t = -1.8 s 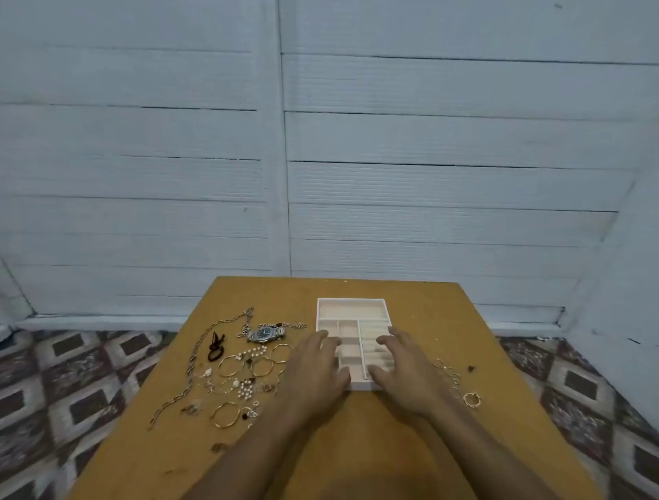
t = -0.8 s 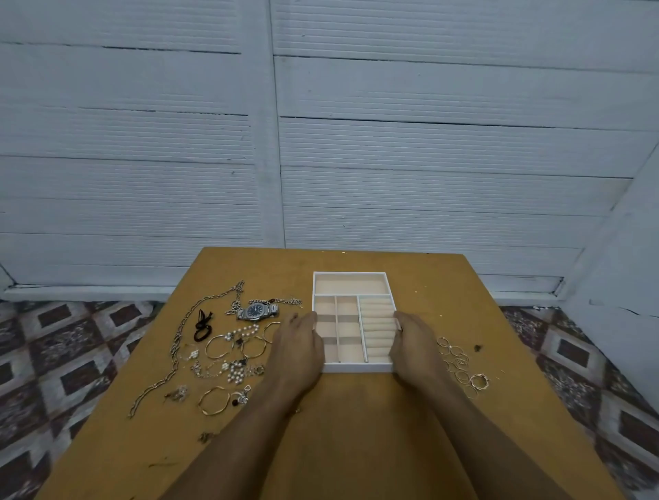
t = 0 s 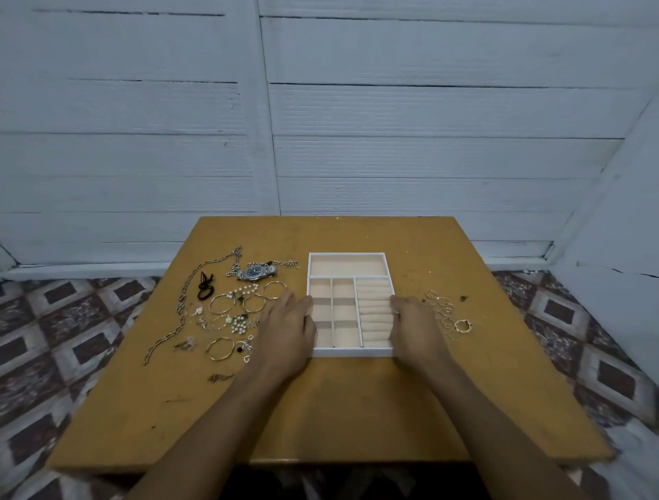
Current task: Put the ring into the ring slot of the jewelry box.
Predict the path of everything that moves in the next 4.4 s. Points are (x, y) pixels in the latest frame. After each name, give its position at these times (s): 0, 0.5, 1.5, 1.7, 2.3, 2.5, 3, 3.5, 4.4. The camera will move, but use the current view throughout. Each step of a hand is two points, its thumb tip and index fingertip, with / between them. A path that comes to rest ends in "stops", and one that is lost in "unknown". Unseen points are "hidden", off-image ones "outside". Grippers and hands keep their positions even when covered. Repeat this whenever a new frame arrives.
white jewelry box: (350, 302) (351, 328) (353, 336) stops
thin metal ring: hidden hidden hidden hidden hidden hidden hidden (435, 306) (370, 307)
thin metal ring: hidden hidden hidden hidden (441, 300) (445, 300) (446, 301) (448, 303) (415, 304)
left hand: (308, 309)/(311, 291) (306, 340)/(310, 315) (408, 300)/(405, 292) (430, 301)/(425, 293) (440, 311)/(424, 299) (439, 307)/(426, 297) (426, 315)/(430, 309) (430, 310)/(430, 307) (372, 301)/(368, 299)
right hand: (407, 319)/(396, 321) (412, 347)/(396, 338) (449, 303)/(442, 298) (459, 299)/(452, 297) (442, 298)/(444, 298) (445, 299)/(449, 299) (444, 301)/(451, 300) (448, 301)/(450, 302) (414, 295)/(415, 298)

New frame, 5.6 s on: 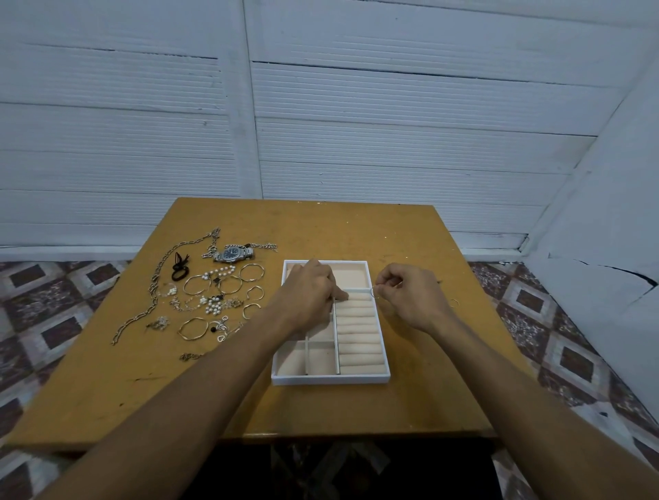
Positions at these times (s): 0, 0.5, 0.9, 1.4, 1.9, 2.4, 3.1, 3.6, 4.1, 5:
thin metal ring: (376, 289) (358, 293) (351, 296) (349, 298) hidden hidden hidden hidden (353, 298) (353, 298)
small thin ring: hidden hidden hidden hidden hidden hidden hidden (401, 291) (360, 275) (336, 291)
small thin ring: hidden hidden hidden hidden hidden hidden hidden (413, 301) (402, 290) (366, 290)
left hand: (334, 294)/(351, 290) (318, 294)/(328, 289) (321, 306)/(327, 290) (327, 307)/(328, 285) (356, 299)/(357, 285) (397, 294)/(405, 287) (402, 298)/(400, 291) (400, 296)/(398, 294) (361, 272)/(359, 268) (333, 292)/(337, 291)
right hand: (377, 285)/(375, 287) (361, 288)/(361, 292) (357, 292)/(352, 295) (362, 297)/(350, 296) (381, 289)/(371, 279) (439, 290)/(429, 288) (419, 297)/(415, 296) (411, 298)/(418, 299) (406, 289)/(406, 288) (371, 286)/(365, 286)

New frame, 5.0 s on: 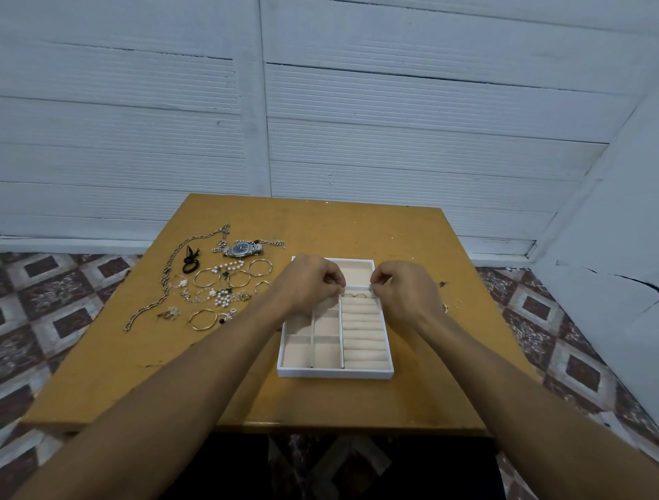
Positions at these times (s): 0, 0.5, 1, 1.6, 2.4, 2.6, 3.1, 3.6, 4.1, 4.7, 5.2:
small thin ring: (342, 288) (345, 288) (343, 288) (340, 288) (347, 298) (347, 299) (349, 305) hidden hidden hidden hidden
thin gold ring: hidden hidden hidden hidden hidden hidden hidden (409, 279) (409, 279) (440, 274) (454, 280)
left hand: (339, 289)/(343, 288) (342, 287)/(345, 287) (342, 287)/(344, 287) (337, 282)/(340, 282) (344, 290)/(347, 292) (346, 290)/(347, 291) (345, 299)/(353, 298) (337, 297)/(358, 285) (367, 267)/(375, 262) (417, 279)/(415, 270) (418, 280)/(414, 275)
right hand: (377, 284)/(371, 284) (373, 288)/(368, 289) (374, 288)/(368, 287) (380, 301)/(367, 300) (419, 285)/(405, 282) (419, 287)/(409, 285) (426, 281)/(417, 280) (410, 274)/(413, 271) (408, 275)/(411, 274) (440, 271)/(443, 272) (455, 277)/(456, 277)

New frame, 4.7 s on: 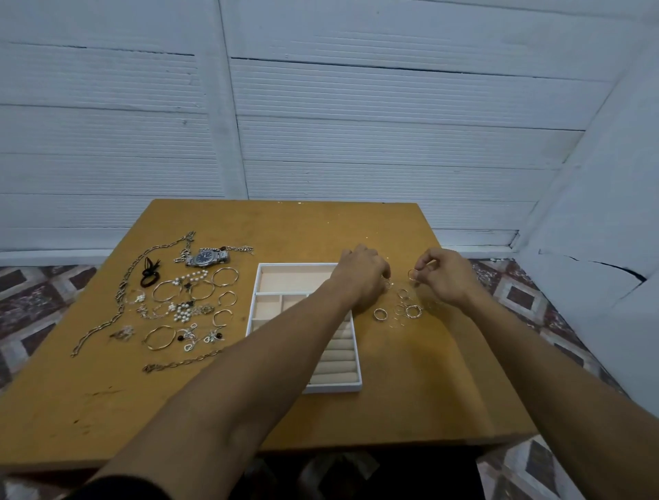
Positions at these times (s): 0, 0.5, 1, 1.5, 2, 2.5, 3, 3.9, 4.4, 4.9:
thin gold ring: (413, 274) (427, 280) (385, 285) (347, 296) (349, 300) (351, 301) (342, 302) (336, 309) hidden hidden
thin silver ring: hidden (390, 283) (343, 276) (328, 301) (328, 306) (330, 310) (326, 310) (326, 310) hidden hidden
left hand: (389, 281)/(389, 271) (391, 281)/(387, 276) (342, 277)/(340, 274) (325, 297)/(328, 296) (328, 302)/(332, 296) (320, 312)/(336, 300) (305, 302)/(319, 291) (305, 309)/(312, 299) (344, 300)/(349, 291) (381, 281)/(383, 270)
right hand: (413, 272)/(416, 272) (427, 277)/(429, 277) (386, 285)/(387, 283) (352, 297)/(348, 295) (355, 298)/(350, 298) (357, 298)/(350, 299) (347, 299)/(341, 301) (343, 312)/(336, 310) (373, 298)/(359, 289) (419, 292)/(414, 286)

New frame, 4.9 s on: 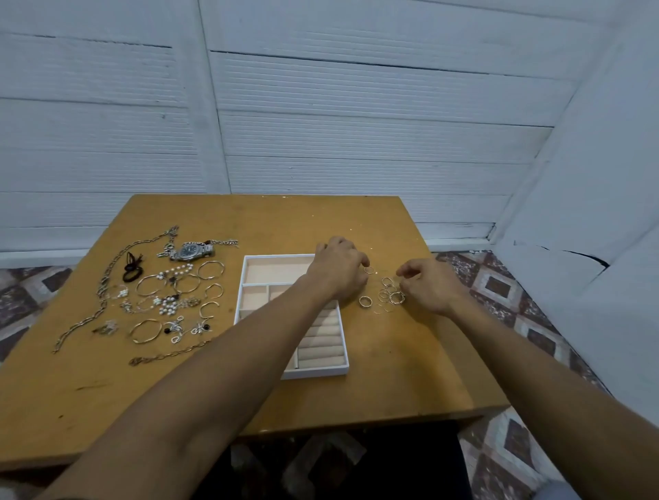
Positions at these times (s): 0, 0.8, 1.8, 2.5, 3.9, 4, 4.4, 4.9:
small metal ring: hidden (371, 273) (350, 262) (305, 305) (302, 311) (302, 309) hidden hidden
slender gold band ring: hidden (392, 288) (384, 280) (349, 297) (321, 303) (317, 304) stops
left hand: (366, 269)/(367, 259) (370, 269)/(370, 265) (352, 257)/(347, 255) (304, 297)/(301, 296) (292, 318)/(302, 315) (289, 318)/(300, 312) (309, 298)/(310, 296) (304, 298)/(304, 296)
right hand: (402, 280)/(397, 273) (384, 286)/(396, 290) (383, 276)/(386, 278) (349, 291)/(349, 292) (325, 299)/(320, 301) (321, 299)/(316, 301) (325, 299)/(320, 301) (321, 295)/(315, 298)

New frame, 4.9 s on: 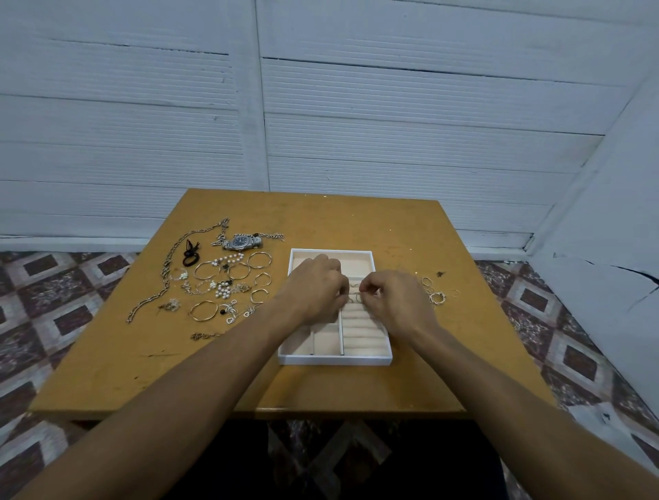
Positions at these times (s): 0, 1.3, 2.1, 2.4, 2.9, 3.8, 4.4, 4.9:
delicate metal ring: hidden hidden hidden hidden (423, 305) (363, 278) (360, 285) (372, 294)
left hand: (350, 291)/(348, 289) (335, 286)/(339, 284) (414, 293)/(411, 287) (423, 302)/(422, 293) (427, 306)/(420, 295) (362, 268)/(362, 272) (360, 276)/(358, 277) (374, 284)/(375, 285)
right hand: (366, 289)/(359, 292) (365, 307)/(360, 311) (452, 286)/(442, 276) (451, 303)/(441, 295) (433, 303)/(431, 301) (425, 306)/(416, 299) (426, 310)/(427, 305) (420, 306)/(429, 302)

